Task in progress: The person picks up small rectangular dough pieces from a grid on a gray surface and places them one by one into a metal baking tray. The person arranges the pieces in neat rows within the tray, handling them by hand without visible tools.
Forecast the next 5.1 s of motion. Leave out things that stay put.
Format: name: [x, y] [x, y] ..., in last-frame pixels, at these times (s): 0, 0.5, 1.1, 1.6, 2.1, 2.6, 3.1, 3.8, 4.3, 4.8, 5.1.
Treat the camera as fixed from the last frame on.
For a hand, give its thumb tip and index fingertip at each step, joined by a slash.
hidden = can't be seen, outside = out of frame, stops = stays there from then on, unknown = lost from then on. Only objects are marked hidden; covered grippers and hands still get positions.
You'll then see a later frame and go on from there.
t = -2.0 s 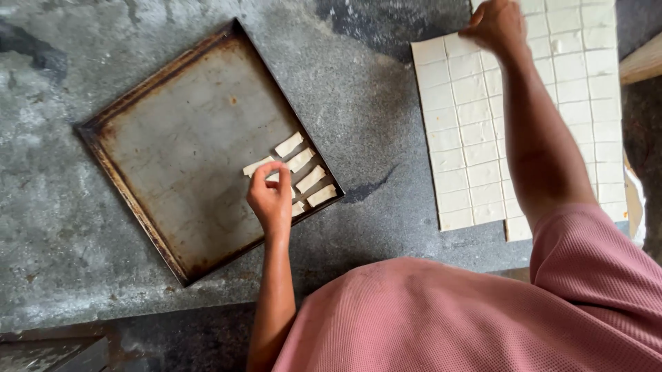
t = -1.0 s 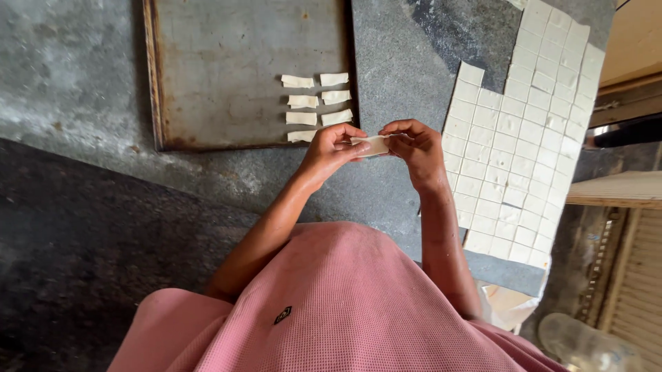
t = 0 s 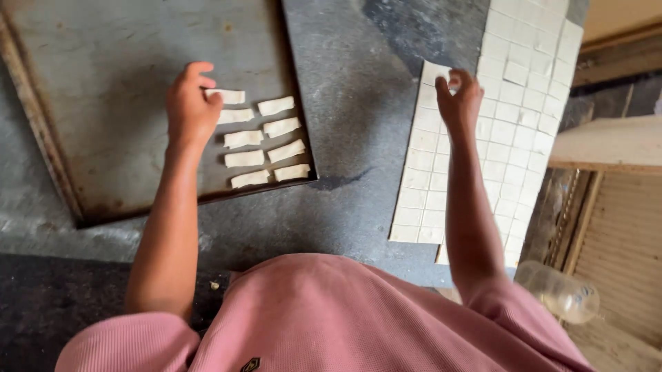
white dough piece: [225, 96] [232, 82] [253, 82] stops
white dough piece: [433, 74] [438, 70] [311, 156] [312, 183] [294, 67] [304, 76] stops
white dough piece: [428, 97] [428, 97] [428, 97] [428, 97] [428, 97] [428, 97] [434, 71] [350, 201] [364, 179] [375, 164] [301, 76]
left hand: [216, 95]/[209, 67] [219, 79]/[205, 55] [306, 160]/[299, 136] [302, 184]/[297, 174] [292, 72]/[280, 50] [295, 76]/[282, 54] [350, 172]/[337, 155] [345, 201]/[341, 200] [343, 180]/[332, 170] [364, 159]/[365, 152] [302, 78]/[294, 67]
right hand: [439, 82]/[450, 75] [444, 69]/[458, 68] [330, 156]/[328, 148] [335, 181]/[329, 181] [433, 173]/[428, 169] [469, 68]/[473, 57] [444, 85]/[444, 82] [373, 196]/[372, 191] [382, 182]/[389, 169] [396, 160]/[399, 146] [484, 125]/[490, 103]

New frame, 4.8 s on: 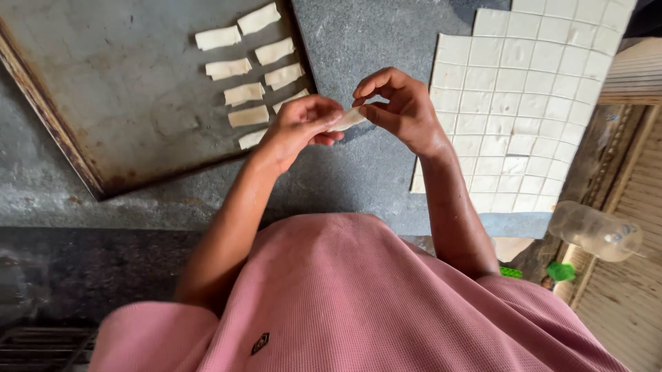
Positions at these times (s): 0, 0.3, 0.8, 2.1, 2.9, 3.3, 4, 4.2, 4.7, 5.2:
white dough piece: [349, 119] [252, 27] [233, 23] [218, 42] stops
white dough piece: [453, 49] [453, 49] [459, 69] [368, 146] outside [257, 23] stops
white dough piece: [448, 75] [448, 75] [448, 75] [448, 75] [448, 75] [448, 75] [450, 76] [390, 120] [344, 176] [338, 177]
left hand: [332, 113]/[336, 107] [249, 28]/[239, 17] [222, 18]/[214, 2] [367, 154]/[358, 144] outside outside [244, 139]/[240, 126] [301, 160]/[295, 139] [334, 181]/[340, 166] [328, 180]/[319, 171]
right hand: [366, 110]/[366, 94] [478, 62]/[482, 34] [479, 67]/[482, 59] [422, 148]/[412, 132] [482, 80]/[493, 58] [482, 68]/[478, 60] [459, 80]/[462, 78] [420, 120]/[416, 119] [368, 173]/[361, 169] [358, 173]/[365, 168]

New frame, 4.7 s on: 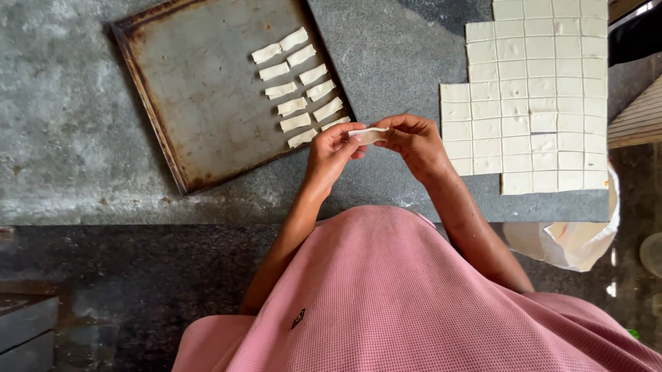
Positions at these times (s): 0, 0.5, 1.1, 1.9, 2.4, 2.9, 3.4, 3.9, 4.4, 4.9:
white dough piece: [367, 135] [360, 137] [265, 34] [257, 24] stops
white dough piece: [455, 93] [455, 93] [455, 93] [455, 93] [463, 92] [457, 84] [458, 87] [378, 126] [376, 131] [366, 99]
left hand: [358, 136]/[363, 126] [354, 140]/[346, 135] [262, 32]/[253, 24] [285, 68]/[274, 60] [319, 124]/[315, 123] [328, 133]/[325, 131] [331, 138]/[325, 136] [371, 136]/[370, 129] [372, 140]/[369, 134] [311, 73]/[300, 66]
right hand: [387, 129]/[381, 125] [380, 132]/[386, 128] [396, 117]/[401, 116] [476, 91]/[476, 81] [474, 90]/[482, 82] [465, 84]/[470, 71] [465, 87]/[471, 87] [396, 118]/[392, 115] [398, 118]/[392, 121] [378, 97]/[386, 92]

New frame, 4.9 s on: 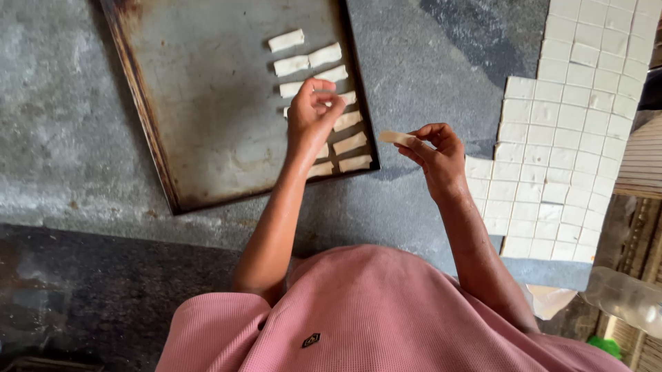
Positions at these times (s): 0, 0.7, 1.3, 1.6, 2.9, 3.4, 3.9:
white dough piece: [397, 137] [346, 16] [324, 7] [325, 88] stops
white dough piece: [478, 168] [478, 168] [478, 168] [478, 168] [454, 141] [456, 139] [383, 175]
left hand: [345, 101]/[332, 90] [332, 18]/[325, 7] [307, 9]/[306, 2] [273, 39]/[269, 37] [342, 179]/[335, 169] [344, 195]/[340, 183] [362, 188]/[355, 171]
right hand: [410, 138]/[419, 134] [432, 130]/[437, 125] [439, 137]/[444, 130] [489, 149]/[509, 123] [468, 141]/[467, 136] [469, 141]/[473, 134] [408, 166]/[408, 164]

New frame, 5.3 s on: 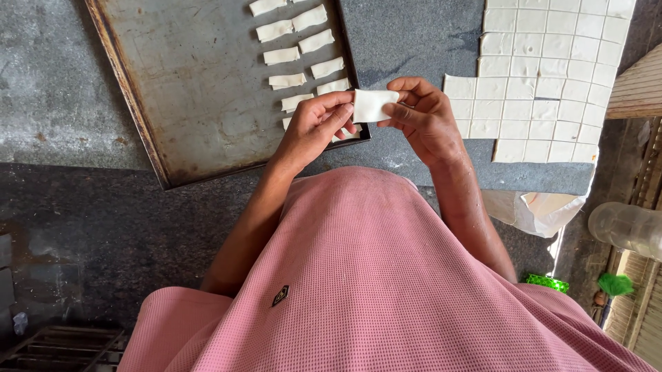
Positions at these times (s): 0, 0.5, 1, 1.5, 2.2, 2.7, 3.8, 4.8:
white dough piece: [374, 105] [373, 111] [370, 107] [367, 114] [359, 116] [348, 99] outside outside
left hand: [349, 107]/[358, 97] [364, 117]/[365, 109] [349, 106]/[358, 98] [358, 111]/[356, 114] [363, 120]/[348, 104] [345, 96]/[329, 82] [262, 2]/outside [368, 121]/[361, 108]
right hand: [392, 104]/[390, 86] [377, 109]/[382, 90] [393, 102]/[394, 89] [388, 106]/[391, 88] [369, 121]/[377, 92] [406, 89]/[418, 76] [490, 89]/[492, 76] [471, 85]/[476, 81]

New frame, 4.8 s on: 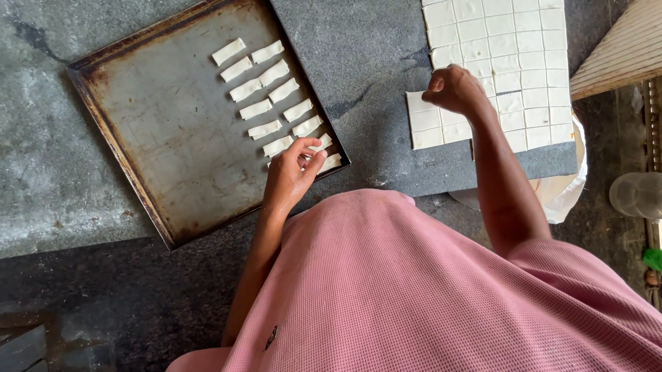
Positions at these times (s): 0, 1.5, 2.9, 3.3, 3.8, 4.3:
white dough piece: [420, 102] [414, 95] [331, 135] stops
left hand: [324, 154]/[318, 144] [326, 154]/[320, 141] [322, 137]/[317, 129] stops
right hand: [427, 97]/[430, 92] [420, 83]/[419, 84] [342, 138]/[342, 119] stops

